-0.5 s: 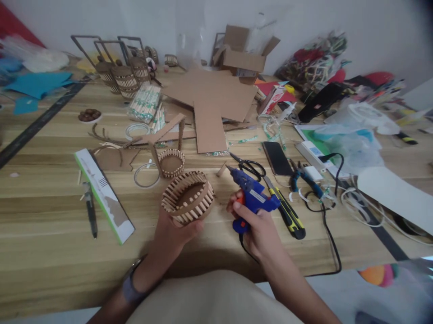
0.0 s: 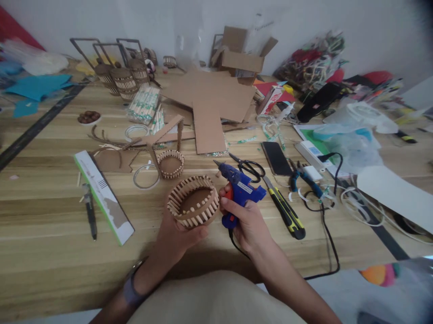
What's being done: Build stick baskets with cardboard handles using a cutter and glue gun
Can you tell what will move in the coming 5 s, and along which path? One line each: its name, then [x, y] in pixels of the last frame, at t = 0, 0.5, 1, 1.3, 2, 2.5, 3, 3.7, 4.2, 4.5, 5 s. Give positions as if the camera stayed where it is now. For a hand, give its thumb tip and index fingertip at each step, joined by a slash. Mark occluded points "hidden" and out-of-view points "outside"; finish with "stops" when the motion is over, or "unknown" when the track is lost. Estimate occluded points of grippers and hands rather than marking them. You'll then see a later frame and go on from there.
round stick basket without handle: [194, 201] [192, 201] [192, 202] [194, 203] [196, 206] [197, 207] [197, 208] [208, 210] [216, 214] [210, 213] [209, 194]
blue hot glue gun: [240, 187] [243, 190] [243, 192] [240, 196] [244, 194] [242, 200] [247, 193] [244, 192] [236, 189] [237, 190] [240, 185]
left hand: [209, 224]/[189, 184] [209, 225]/[186, 184] [210, 226]/[187, 185] [211, 227]/[185, 186] [209, 238]/[185, 182] [215, 231]/[179, 181] [212, 229]/[174, 183] [216, 233]/[185, 186] [208, 240]/[200, 190] [210, 239]/[201, 193] [209, 212]/[201, 183]
right hand: [219, 199]/[225, 191] [217, 199]/[224, 195] [219, 201]/[225, 196] [221, 201]/[225, 198] [221, 203]/[225, 199] [223, 205]/[225, 201] [225, 202]/[231, 198] [229, 193]/[230, 194] [229, 190]/[223, 194] [229, 188]/[222, 194] [228, 186]/[225, 185]

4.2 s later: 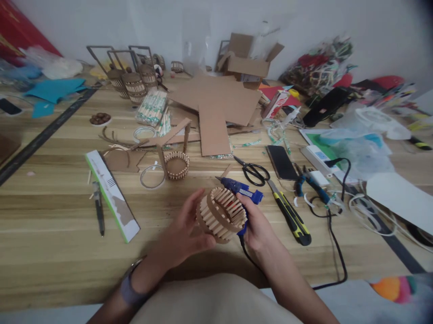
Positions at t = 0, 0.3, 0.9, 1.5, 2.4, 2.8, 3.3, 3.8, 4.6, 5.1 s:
round stick basket without handle: [222, 214] [216, 213] [215, 195] [217, 165] stops
stick basket with cardboard handle: [177, 165] [177, 165] [177, 165] [177, 165] [187, 184] [197, 191] [204, 193] [198, 192] [199, 200] [197, 205]
blue hot glue gun: [241, 192] [242, 192] [245, 188] [233, 204] [255, 199] [246, 191] [238, 191] [235, 195] [247, 198] [250, 203]
left hand: [213, 240]/[205, 191] [215, 239]/[206, 194] [213, 214]/[206, 184] [171, 177]/[161, 167] [163, 158]/[168, 161] [172, 161]/[178, 162] [181, 173]/[179, 166] [203, 216]/[173, 174] [190, 218]/[186, 176] unknown
right hand: [233, 192]/[228, 196] [234, 190]/[227, 197] [232, 188]/[229, 187] [220, 211]/[221, 205] [248, 212]/[241, 211] [228, 202]/[228, 193] [229, 196]/[226, 193] [218, 204]/[218, 195] [222, 203]/[228, 198] [223, 210]/[227, 205]

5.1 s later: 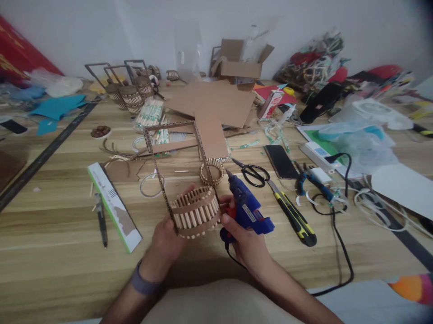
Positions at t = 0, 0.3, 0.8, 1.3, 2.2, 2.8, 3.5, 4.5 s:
stick basket with cardboard handle: [196, 212] [199, 207] [193, 203] [197, 205] [200, 208] [195, 209] stops
blue hot glue gun: [248, 206] [250, 206] [258, 216] [251, 211] [249, 205] [250, 216] [252, 230] [250, 228]

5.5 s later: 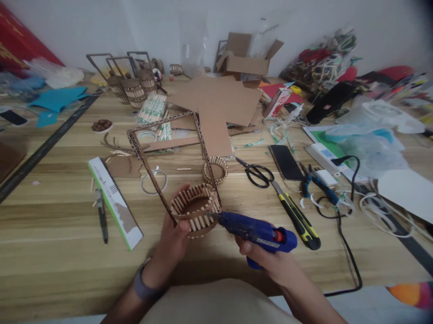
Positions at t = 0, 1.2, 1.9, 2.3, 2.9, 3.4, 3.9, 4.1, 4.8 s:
stick basket with cardboard handle: [196, 210] [199, 209] [198, 205] [191, 202] [184, 200] [188, 203] [184, 200] stops
blue hot glue gun: [255, 231] [244, 200] [252, 197] [253, 209] [240, 219] [239, 209] [247, 218] [250, 222] [245, 224]
left hand: [184, 222]/[189, 187] [207, 231]/[189, 186] [204, 229]/[181, 182] [197, 221]/[175, 181] [202, 212]/[162, 183] [205, 216]/[165, 186] [199, 215]/[163, 183] [197, 218]/[163, 183] [193, 219]/[167, 182]
right hand: [235, 242]/[239, 247] [213, 209]/[220, 195] [223, 204]/[232, 201] [224, 210]/[233, 212] [214, 219]/[217, 222] [214, 215]/[223, 217] [221, 220]/[224, 221] [230, 232]/[227, 232] [236, 233]/[226, 237]

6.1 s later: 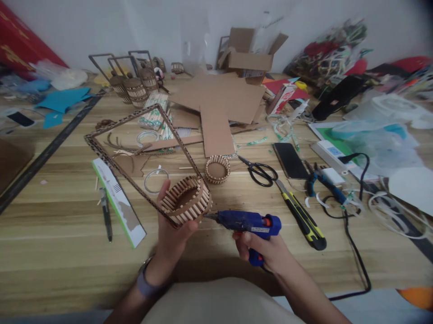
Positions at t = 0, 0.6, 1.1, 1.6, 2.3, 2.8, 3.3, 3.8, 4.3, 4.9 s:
stick basket with cardboard handle: [186, 200] [186, 199] [189, 204] [190, 206] [192, 208] [192, 207] [192, 206] [185, 204] [187, 204] [186, 199]
blue hot glue gun: [249, 223] [260, 214] [240, 206] [238, 205] [236, 204] [235, 204] [238, 206] [261, 198] [256, 195] [256, 195]
left hand: [194, 221]/[169, 181] [194, 218]/[167, 182] [206, 222]/[169, 183] [209, 228]/[169, 186] [210, 229]/[170, 187] [211, 230]/[170, 186] [208, 227]/[169, 183] [198, 217]/[166, 185] [200, 219]/[168, 186] [196, 210]/[174, 189]
right hand: [238, 233]/[233, 239] [249, 219]/[240, 222] [212, 215]/[220, 205] [211, 217]/[218, 207] [211, 220]/[217, 209] [211, 220]/[216, 209] [211, 221]/[216, 207] [245, 207]/[243, 198] [273, 212]/[266, 212] [234, 182]/[241, 194]

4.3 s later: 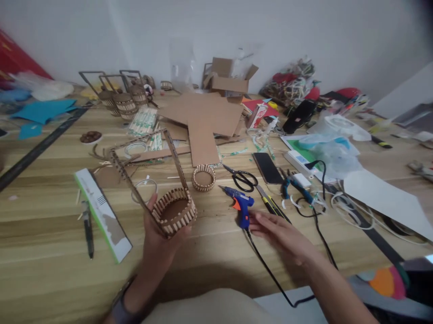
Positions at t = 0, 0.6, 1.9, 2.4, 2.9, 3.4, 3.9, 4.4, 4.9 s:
round stick basket without handle: [204, 177] [204, 177] [177, 207] [178, 204] [180, 207] [185, 208] [184, 201] [183, 204] [180, 206]
stick basket with cardboard handle: [175, 211] [175, 207] hidden [181, 209] [182, 211] [185, 211] [184, 205] [183, 206] [181, 211]
right hand: [253, 213]/[248, 214] [218, 188]/[225, 199] [195, 218]/[198, 222] [195, 215]/[193, 218] [197, 221]/[196, 224] [205, 203]/[196, 202] [204, 201]/[194, 185] [203, 202]/[195, 195] [211, 183]/[202, 176]

